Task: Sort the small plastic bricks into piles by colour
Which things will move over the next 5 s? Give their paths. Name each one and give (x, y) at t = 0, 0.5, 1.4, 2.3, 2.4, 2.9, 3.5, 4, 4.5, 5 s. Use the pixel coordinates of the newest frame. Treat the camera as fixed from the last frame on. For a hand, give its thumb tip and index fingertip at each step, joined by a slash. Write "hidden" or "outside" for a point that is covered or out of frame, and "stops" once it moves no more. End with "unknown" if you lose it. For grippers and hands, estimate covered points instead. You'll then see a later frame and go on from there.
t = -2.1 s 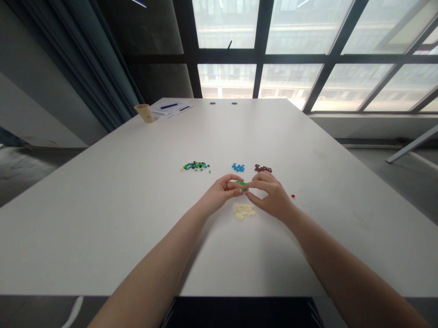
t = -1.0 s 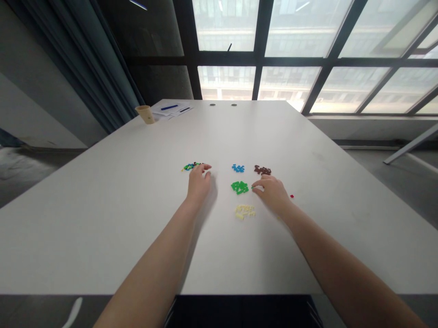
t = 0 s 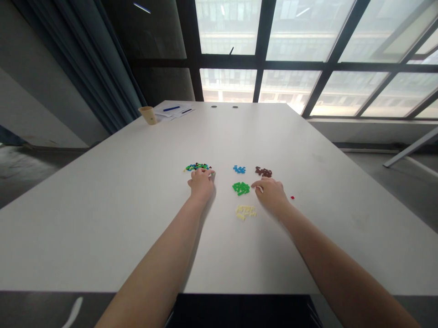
small green brick: (211, 175) (211, 177) hidden (248, 185) (248, 186) (246, 186) (247, 189) (253, 184) (249, 186) hidden
left hand: (209, 177)/(214, 174) (208, 176)/(211, 175) (216, 177)/(216, 179) (245, 181)/(244, 181) (246, 182)/(246, 181) (243, 182)/(245, 183) (245, 186)/(247, 185) (219, 166)/(215, 169) (212, 166)/(209, 167) (209, 174)/(215, 164)
right hand: (259, 187)/(251, 188) (266, 183)/(260, 183) (264, 183)/(258, 183) (252, 187)/(246, 186) (251, 187)/(246, 186) (250, 189)/(245, 185) (249, 191)/(245, 189) (255, 182)/(255, 186) (254, 184)/(248, 186) (272, 178)/(262, 176)

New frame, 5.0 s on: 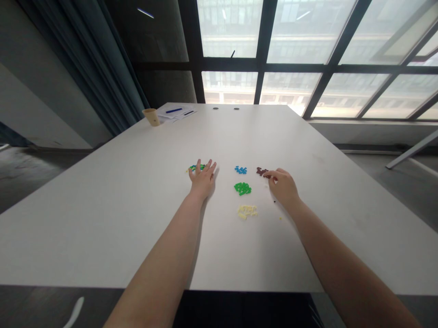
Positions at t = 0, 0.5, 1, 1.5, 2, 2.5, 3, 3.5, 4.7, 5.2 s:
small brown brick: hidden (216, 174) (231, 174) (253, 184) (253, 184) (253, 185) (277, 163) (268, 167) hidden hidden
bunch of mixed-colour bricks: (198, 168) (198, 168) (198, 168) (198, 168) (198, 168) (198, 168) (198, 168) (198, 168) (205, 168) (208, 168)
left hand: (211, 174)/(217, 164) (214, 175)/(218, 174) (230, 175)/(229, 175) (252, 185)/(251, 183) (250, 184)/(253, 180) (250, 184)/(252, 181) (223, 169)/(222, 169) (218, 167)/(219, 167) (202, 167)/(202, 161) (211, 167)/(210, 161)
right hand: (273, 178)/(264, 176) (271, 179)/(263, 176) (268, 179)/(261, 177) (255, 186)/(250, 181) (256, 187)/(250, 184) (256, 188)/(250, 183) (279, 164)/(276, 163) (271, 169)/(268, 168) (270, 182)/(266, 182) (272, 181)/(266, 183)

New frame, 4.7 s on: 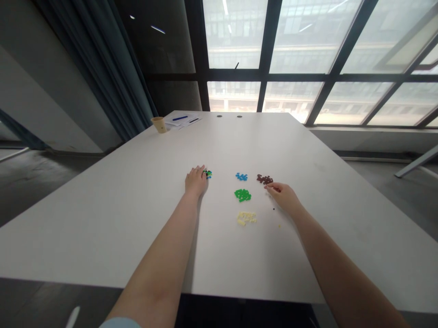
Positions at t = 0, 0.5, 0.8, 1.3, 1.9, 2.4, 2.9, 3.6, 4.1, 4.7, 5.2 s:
bunch of mixed-colour bricks: (207, 174) (210, 174) (208, 174) (210, 176) (208, 181) (204, 192) (204, 190) (204, 187) stops
small brown brick: hidden hidden hidden hidden hidden hidden hidden (248, 185) (249, 190) (260, 183) (275, 182)
left hand: (204, 173)/(204, 167) (212, 174)/(212, 168) (214, 174)/(215, 172) (215, 176)/(216, 172) (213, 180)/(214, 182) (205, 181)/(209, 181) (209, 184)/(213, 185) (247, 188)/(243, 183) (251, 192)/(240, 193) (246, 189)/(239, 188) (220, 179)/(219, 178)
right hand: (268, 189)/(265, 189) (269, 189)/(265, 190) (268, 188)/(264, 189) (268, 190)/(264, 191) (267, 191)/(263, 192) (267, 191)/(263, 194) (265, 192)/(261, 194) (256, 192)/(252, 188) (253, 193)/(249, 190) (264, 186)/(262, 186) (278, 182)/(276, 183)

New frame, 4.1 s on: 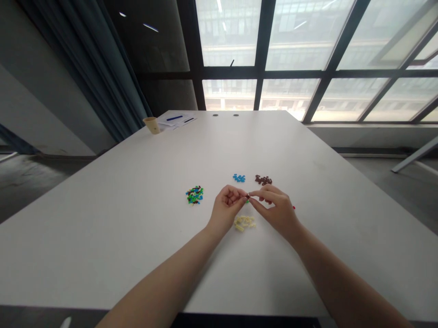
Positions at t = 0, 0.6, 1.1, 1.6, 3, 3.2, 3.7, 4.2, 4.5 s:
small brown brick: (248, 196) (259, 188) (275, 184) (274, 184) hidden hidden hidden hidden hidden
small green brick: hidden hidden hidden hidden (232, 186) (245, 197) stops
left hand: (250, 199)/(237, 199) (244, 195)/(236, 193) (215, 183)/(215, 182) (187, 189)/(192, 186) (231, 189)/(228, 182) (242, 199)/(241, 188) (246, 201)/(242, 188) (249, 199)/(243, 195) (248, 199)/(242, 194)
right hand: (252, 199)/(248, 197) (264, 191)/(261, 191) (278, 184)/(276, 185) (284, 187)/(276, 185) (262, 194)/(253, 190) (251, 199)/(244, 195) (249, 200)/(245, 199) stops

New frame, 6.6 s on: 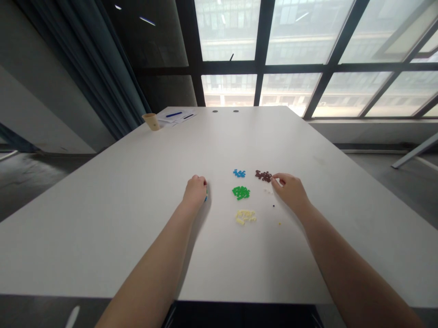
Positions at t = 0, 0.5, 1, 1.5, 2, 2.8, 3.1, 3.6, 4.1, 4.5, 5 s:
small green brick: hidden hidden hidden (245, 194) (245, 196) (260, 181) (255, 193) (252, 193) (250, 193) hidden hidden
left hand: (204, 184)/(207, 187) (201, 185)/(207, 185) (219, 182)/(218, 180) (244, 194)/(243, 189) (244, 195)/(249, 191) (229, 182)/(227, 180) (209, 188)/(208, 186) (206, 198)/(208, 192) (203, 195)/(210, 194) (204, 192)/(211, 192) (243, 194)/(242, 192)
right hand: (274, 179)/(270, 181) (273, 180)/(270, 181) (270, 181)/(268, 183) (249, 197)/(246, 194) (249, 197)/(246, 198) (261, 185)/(257, 183) (257, 192)/(254, 192) (255, 192)/(253, 192) (259, 194)/(253, 194) (261, 191)/(255, 192) (251, 193)/(247, 192)

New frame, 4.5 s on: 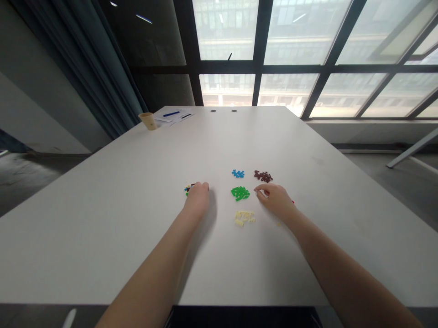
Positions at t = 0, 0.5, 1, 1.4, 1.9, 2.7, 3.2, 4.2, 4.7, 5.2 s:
small blue brick: hidden (240, 196) (244, 199) (246, 197) (244, 196) (249, 176) (238, 170) hidden hidden hidden
left hand: (202, 194)/(209, 193) (242, 196)/(241, 193) (248, 198)/(246, 194) (248, 197)/(245, 194) (247, 197)/(245, 192) (206, 187)/(207, 187) (199, 190)/(206, 191) (203, 191)/(207, 192) (204, 189)/(212, 183) (241, 193)/(237, 186)
right hand: (260, 192)/(254, 192) (250, 195)/(247, 193) (247, 200)/(244, 199) (248, 199)/(246, 198) (250, 198)/(246, 195) (252, 175)/(250, 177) (240, 168)/(239, 169) (257, 188)/(251, 187) (252, 195)/(246, 194) (248, 196)/(242, 193)

